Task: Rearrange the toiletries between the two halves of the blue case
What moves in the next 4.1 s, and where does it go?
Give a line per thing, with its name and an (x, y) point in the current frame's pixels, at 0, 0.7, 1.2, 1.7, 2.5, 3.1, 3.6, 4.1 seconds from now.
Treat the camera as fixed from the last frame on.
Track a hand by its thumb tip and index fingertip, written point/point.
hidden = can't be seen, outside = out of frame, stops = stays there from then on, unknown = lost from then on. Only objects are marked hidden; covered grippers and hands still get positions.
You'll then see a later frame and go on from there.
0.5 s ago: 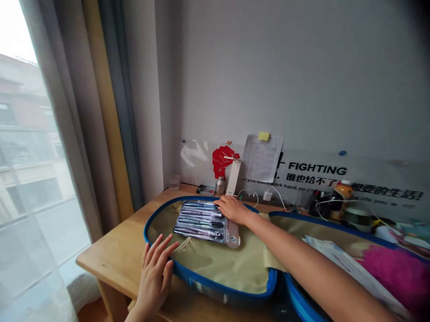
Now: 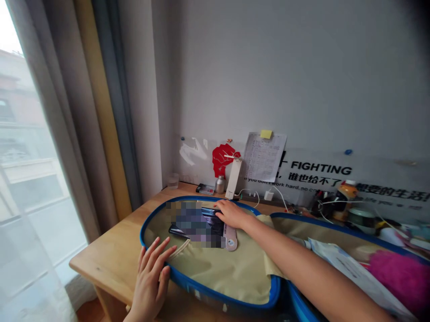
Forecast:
clear pack of dark brushes: (203, 225) (202, 219) (201, 228) (196, 235) stops
white plastic packet: (353, 270) (353, 270) (353, 270) (355, 276) (342, 262) (224, 226) (177, 246) (174, 251)
left hand: (166, 265)/(174, 248) (167, 264)/(175, 247) (167, 263)/(175, 247) (166, 263)/(174, 247) (167, 263)/(175, 248) (167, 261)/(164, 239) (168, 261)/(167, 240) (169, 261)/(170, 238)
right hand: (217, 212)/(214, 209) (209, 247)/(193, 244) (214, 233)/(198, 228) (319, 246)/(324, 245) (335, 258)/(338, 239) (236, 236)/(229, 215) (179, 257)/(176, 240) (167, 259)/(170, 239)

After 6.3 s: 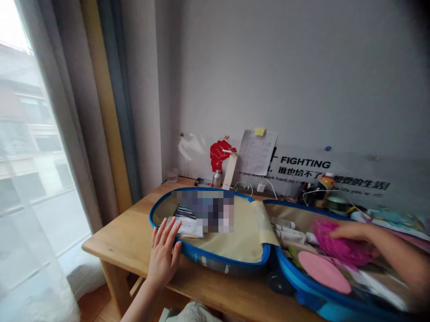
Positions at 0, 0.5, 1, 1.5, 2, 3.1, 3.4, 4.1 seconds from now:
magenta bath pouf: hidden (256, 181) (177, 195) (165, 205) (170, 205) stops
red, white and blue toothpaste tube: (328, 241) (328, 241) (328, 241) (328, 241) (328, 241) (317, 235) (282, 229) (190, 213)

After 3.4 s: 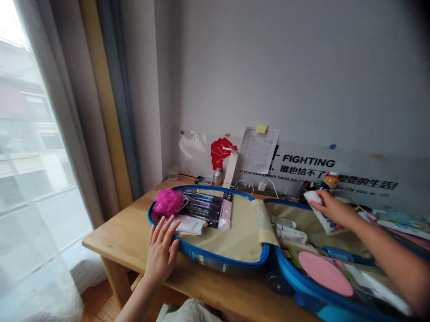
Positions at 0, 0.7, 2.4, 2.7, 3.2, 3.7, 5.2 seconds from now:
red, white and blue toothpaste tube: (280, 228) (188, 211) (196, 220) stops
pink oval sponge: (325, 274) (325, 274) (325, 274) (325, 274) (323, 272) (330, 269) (217, 236)

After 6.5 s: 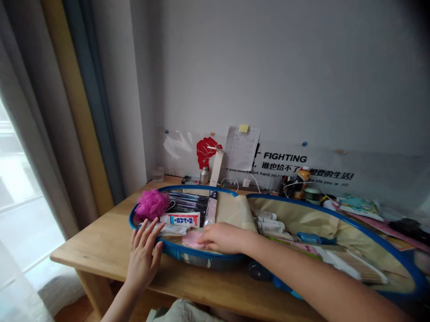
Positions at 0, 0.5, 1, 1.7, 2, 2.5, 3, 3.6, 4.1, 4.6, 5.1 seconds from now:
pink and green toothbrush: (286, 241) (286, 241) (286, 241) (286, 240) (261, 203) hidden hidden (208, 227) stops
green toothbrush: (294, 250) (294, 250) (294, 250) (294, 250) (294, 250) (294, 250) (294, 250) (294, 250) (285, 248) (286, 235) (207, 224)
right hand: (206, 247)/(200, 247) (248, 219)/(236, 215) (299, 244)/(291, 242) (300, 243)/(301, 245) (269, 208)/(266, 208) unknown

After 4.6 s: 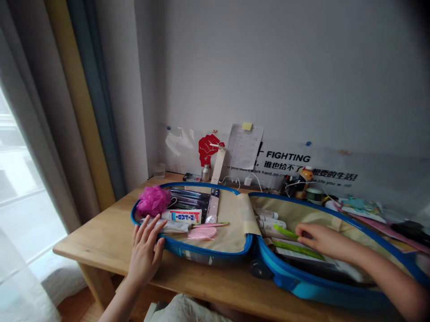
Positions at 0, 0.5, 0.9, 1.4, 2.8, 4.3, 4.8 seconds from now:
green toothbrush: (288, 233) (208, 221) (199, 228) (206, 229) stops
green toothbrush: (298, 250) hidden hidden hidden (290, 228) (198, 231) (208, 231)
right hand: (298, 235)/(300, 239) (225, 220)/(212, 221) (214, 232)/(201, 231) (237, 209)/(223, 208) (291, 230)/(290, 234) (204, 230)/(198, 232) (248, 188)/(240, 189)

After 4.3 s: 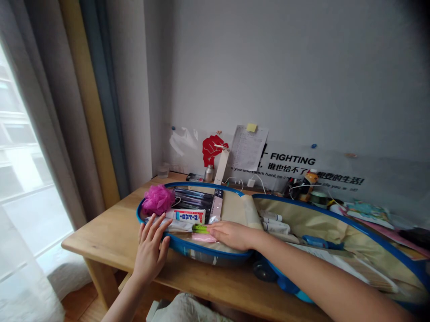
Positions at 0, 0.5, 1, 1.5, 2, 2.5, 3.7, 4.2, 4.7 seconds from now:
green toothbrush: (202, 231) (212, 232) stops
beige cosmetic tube: (282, 237) (282, 237) (282, 237) (281, 237) (282, 237) hidden (178, 219) stops
right hand: (208, 231)/(202, 232) (253, 190)/(244, 190) (297, 229)/(290, 228) (293, 242)/(287, 239) (294, 244)/(286, 240) unknown

